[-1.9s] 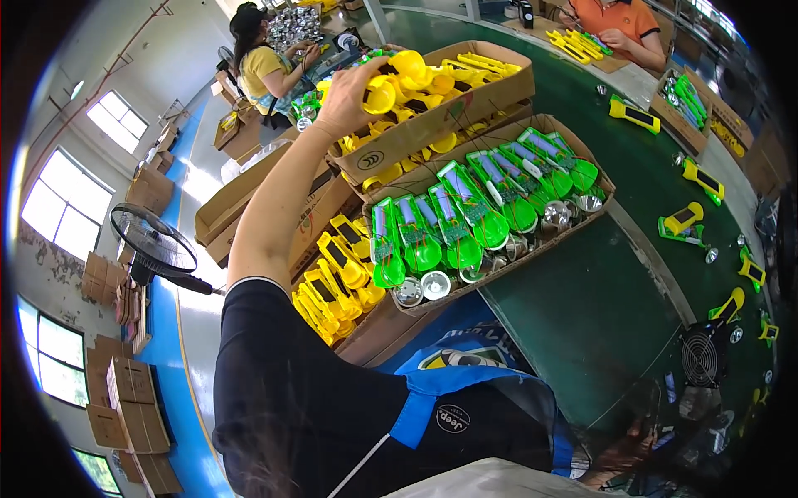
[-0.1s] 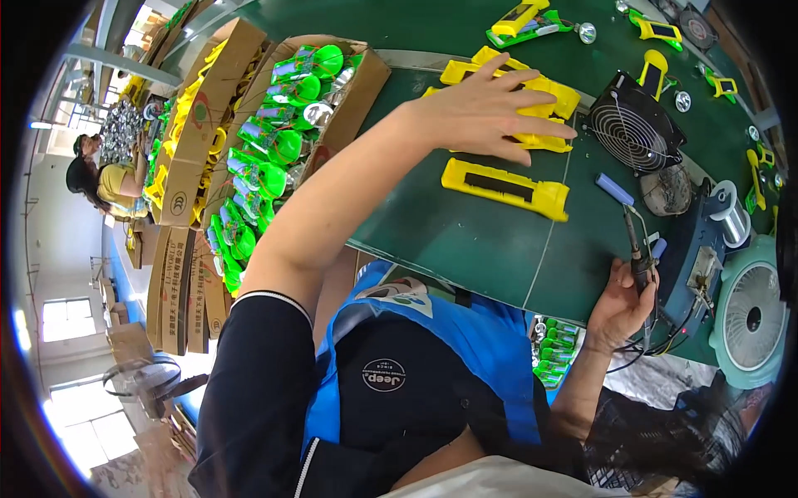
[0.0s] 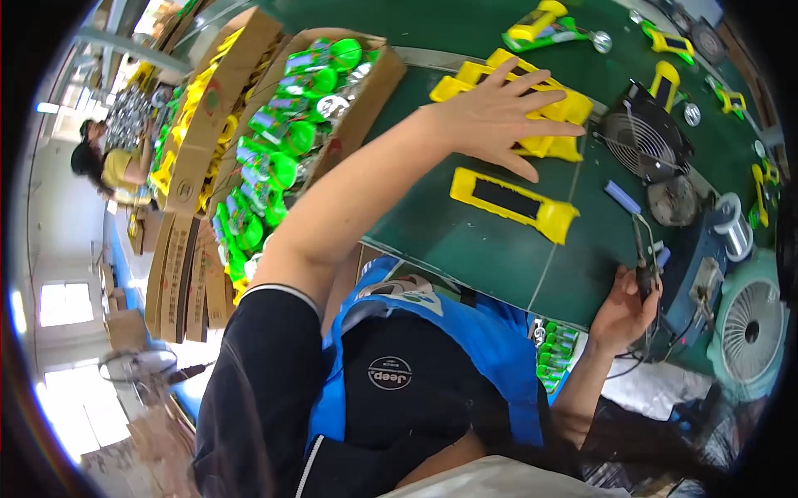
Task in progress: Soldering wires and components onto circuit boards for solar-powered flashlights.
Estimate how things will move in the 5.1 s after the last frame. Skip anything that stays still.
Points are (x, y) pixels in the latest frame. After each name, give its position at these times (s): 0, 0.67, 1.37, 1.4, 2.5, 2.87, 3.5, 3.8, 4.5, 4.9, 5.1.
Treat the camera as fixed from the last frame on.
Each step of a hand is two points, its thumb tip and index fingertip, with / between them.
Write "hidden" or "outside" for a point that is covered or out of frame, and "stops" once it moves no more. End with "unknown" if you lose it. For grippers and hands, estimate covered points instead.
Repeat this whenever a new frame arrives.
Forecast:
soldering iron: (645, 274) (549, 200) (650, 248) (652, 264) (568, 288) (565, 286) (606, 278) (608, 245) (560, 249) (546, 238) (594, 267)
bunch of yellow flashlight covers: (524, 106) (507, 104) stops
yellow flashlight cover with solar panel: (514, 204) (514, 204) (514, 204) (514, 204) (514, 204) (514, 204) (514, 204) (514, 204) (523, 222) (521, 215) (535, 223)
green flashlight body with battery and circuit board: hidden (237, 242) (457, 236) (472, 231) stops
left hand: (536, 169)/(582, 132) (211, 222)/(218, 206) (410, 235)/(421, 209) (440, 234)/(451, 211) (489, 230)/(488, 224) (487, 230)/(487, 223) (489, 229)/(489, 223) (488, 228)/(486, 223) (505, 202)/(509, 202) (471, 186)/(470, 188) (464, 185)/(468, 181)
right hand: (659, 296)/(653, 273) (547, 229)/(564, 191) (657, 284)/(659, 261) (659, 294)/(659, 273) (570, 287)/(577, 283) (565, 287)/(574, 282) (613, 296)/(622, 275) (598, 261)/(623, 237) (539, 255)/(563, 243) (531, 251)/(549, 236) (579, 268)/(600, 253)

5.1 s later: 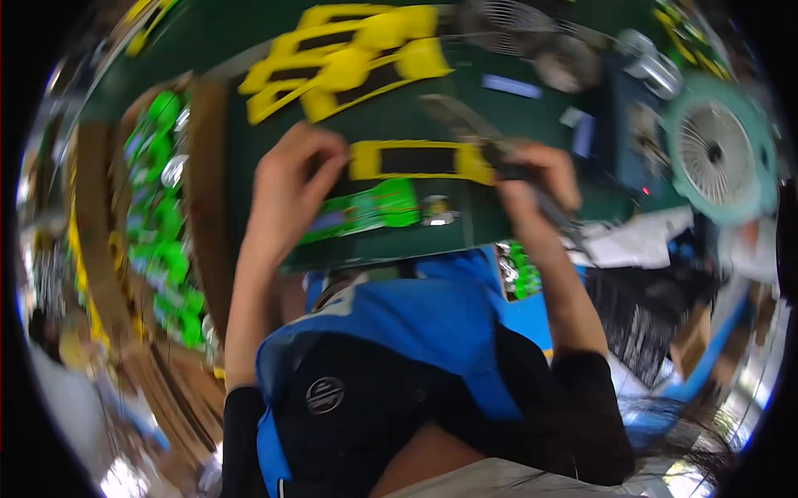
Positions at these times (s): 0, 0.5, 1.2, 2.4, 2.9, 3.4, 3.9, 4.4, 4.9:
soldering iron: (511, 172) (488, 161) (480, 165) (499, 161) (496, 123) (484, 151) (523, 168) (521, 174) (481, 182)
yellow flashlight cover with solar panel: (424, 161) (417, 165) (417, 167) (422, 163) (427, 160) (402, 171) stops
left hand: (334, 164)/(336, 158) (367, 163)/(367, 161) (367, 162)/(369, 162) (363, 167)/(366, 161) (388, 204)/(387, 197) (407, 189)/(412, 175) (402, 182)/(404, 178) stops
right hand: (496, 181)/(511, 154) (486, 152)/(485, 150) (475, 162)/(477, 153) (513, 164)/(510, 149) (510, 126)/(507, 110) (504, 160)/(496, 139) (514, 161)/(511, 155) (518, 171)/(520, 162) (469, 202)/(485, 171)

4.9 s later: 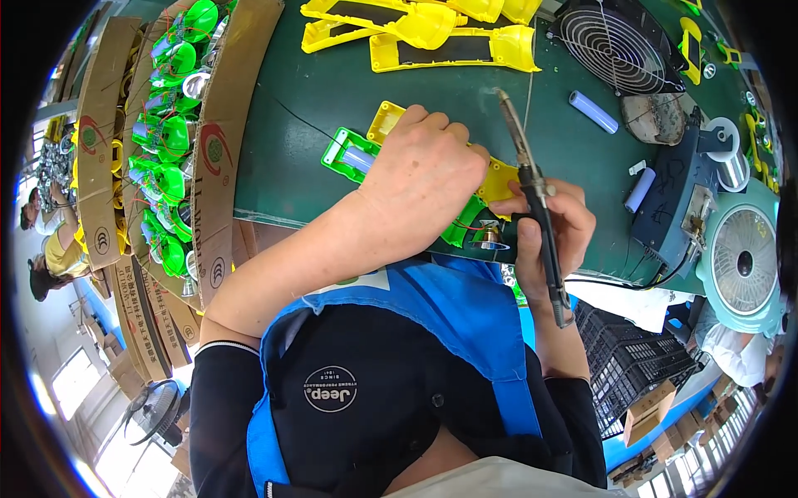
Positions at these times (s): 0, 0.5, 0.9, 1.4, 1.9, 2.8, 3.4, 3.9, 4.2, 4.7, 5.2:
soldering iron: (536, 205) (577, 192) (565, 200) (545, 214) (535, 224) (589, 207) (601, 205) (597, 208) (596, 195) (503, 163) (547, 129)
yellow flashlight cover with solar panel: (449, 156) (448, 154) (448, 154) (448, 154) (448, 154) (462, 160) (410, 43) outside stops
yellow flashlight cover with solar panel: (379, 16) (379, 16) (379, 16) (379, 16) (379, 16) (379, 16) (379, 16) (379, 16) (385, 24) (413, 151) (447, 121)
green flashlight body with battery and circuit board: (404, 184) (404, 184) (409, 200) (409, 200) (409, 200) (409, 200) (423, 94) outside outside stops
green flashlight body with battery and circuit board: hidden hidden hidden hidden hidden hidden hidden hidden hidden (129, 204) (141, 183)
left hand: (448, 177)/(455, 168) (452, 176)/(460, 165) (340, 168)/(369, 147) (400, 200)/(403, 197) (402, 197)/(402, 196) (411, 131)/(425, 106) (347, 121)/(313, 88) outside outside (254, 172)/(245, 141) (124, 182)/(117, 159)
right hand: (516, 222)/(544, 195) (586, 215)/(592, 186) (575, 210)/(581, 189) (550, 205)/(544, 193) (532, 219)/(535, 204) (616, 225)/(601, 198) (623, 224)/(610, 196) (619, 221)/(601, 201) (621, 218)/(609, 192) (501, 175)/(511, 133) (548, 154)/(557, 117)

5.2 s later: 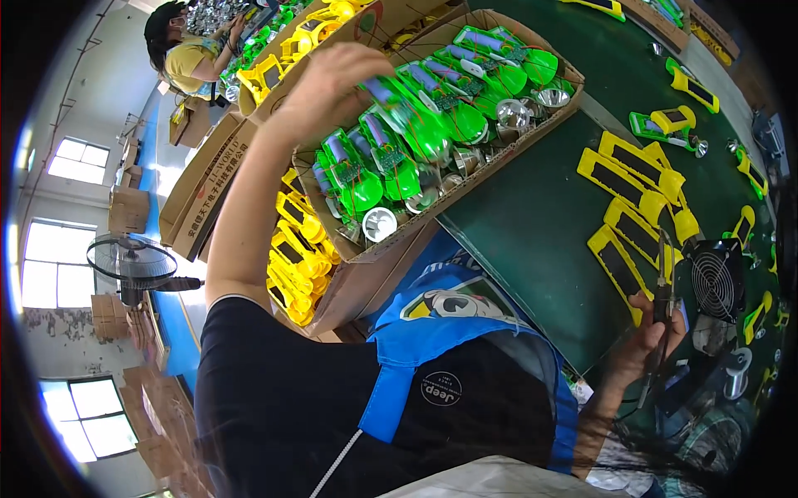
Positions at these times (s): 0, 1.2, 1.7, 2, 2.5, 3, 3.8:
soldering iron: (662, 311) (635, 383) (632, 383) (625, 377) (614, 369) (610, 368) (644, 352)
green flashlight body with battery and circuit board: (407, 117) (606, 300) stops
left hand: (367, 93)/(391, 72) (597, 256)/(616, 248) (589, 303)/(598, 298) (593, 297)/(599, 292) (583, 297)/(589, 294) stops
right hand: (658, 325)/(669, 307) (642, 400)/(644, 384) (639, 395)/(640, 381) (632, 381)/(635, 372) (617, 369)/(621, 366) (608, 371)/(618, 369) (632, 358)/(652, 353)

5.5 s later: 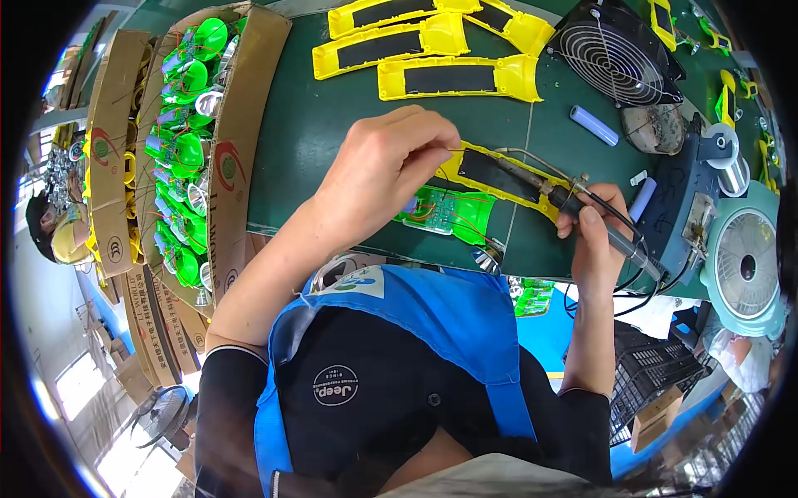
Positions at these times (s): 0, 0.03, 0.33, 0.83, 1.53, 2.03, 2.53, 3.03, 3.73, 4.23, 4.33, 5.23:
soldering iron: (579, 209) (578, 210) (572, 205) (568, 206) (584, 213) (586, 210) (608, 182) (590, 202) (578, 228) (585, 221) (557, 212) (571, 199)
yellow flashlight cover with solar panel: (505, 181) (504, 180) (503, 183) (506, 181) (516, 185) (516, 182) (526, 185) (465, 171) (465, 171) (465, 171) (465, 172) (456, 170)
left hand: (443, 149)/(444, 142) (442, 149)/(443, 142) (456, 167)/(457, 161) (454, 164)/(457, 156) (455, 160)/(457, 154) (459, 156)/(457, 153) (469, 202)/(482, 192) (463, 185)/(469, 180) unknown
right hand: (586, 207)/(583, 194) (586, 206)/(582, 193) (578, 198)/(573, 189) (565, 198)/(563, 191) (597, 215)/(593, 199) (601, 220)/(598, 201) (617, 200)/(623, 179) (608, 211)/(595, 187) (572, 222)/(575, 210) (582, 243)/(596, 216) (545, 233)/(569, 206) (577, 222)/(584, 191)

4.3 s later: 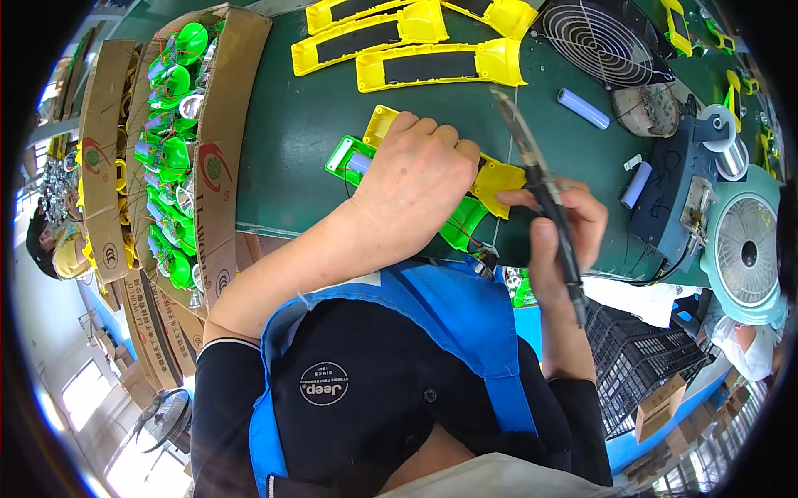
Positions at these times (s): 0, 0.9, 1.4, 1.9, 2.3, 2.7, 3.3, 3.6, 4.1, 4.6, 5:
soldering iron: (546, 199) (561, 185) (561, 182) (562, 209) (541, 224) (528, 231) (541, 228) (562, 208) (584, 92) (530, 79) (555, 131)
yellow flashlight cover with solar panel: (449, 161) (439, 159) (434, 162) (437, 168) (437, 168) (437, 168) (437, 168) (437, 168) (437, 168) (424, 211) outside
yellow flashlight cover with solar panel: (439, 67) (439, 67) (439, 67) (439, 67) (439, 67) (439, 67) (439, 67) (439, 67) (439, 67) (426, 67) (464, 127)
green flashlight body with battery and circuit board: (407, 189) (402, 214) (402, 214) (402, 214) (402, 214) (402, 214) (402, 214) (402, 214) (402, 214) (410, 243) outside
left hand: (446, 174)/(450, 165) (356, 250)/(364, 239) (359, 256)/(370, 245) (388, 207)/(394, 201) (402, 212)/(405, 209) (403, 213)/(406, 208) (405, 211)/(409, 207) (408, 215)/(410, 210) (438, 142)/(431, 123) (385, 239)/(389, 196) (338, 58)/(287, 20)
right hand: (534, 221)/(559, 192) (567, 208)/(575, 176) (571, 201)/(575, 172) (580, 218)/(569, 187) (548, 215)/(542, 206) (527, 226)/(528, 211) (551, 225)/(547, 207) (583, 214)/(573, 192) (584, 119)/(593, 85) (506, 83)/(520, 52) (525, 135)/(552, 105)

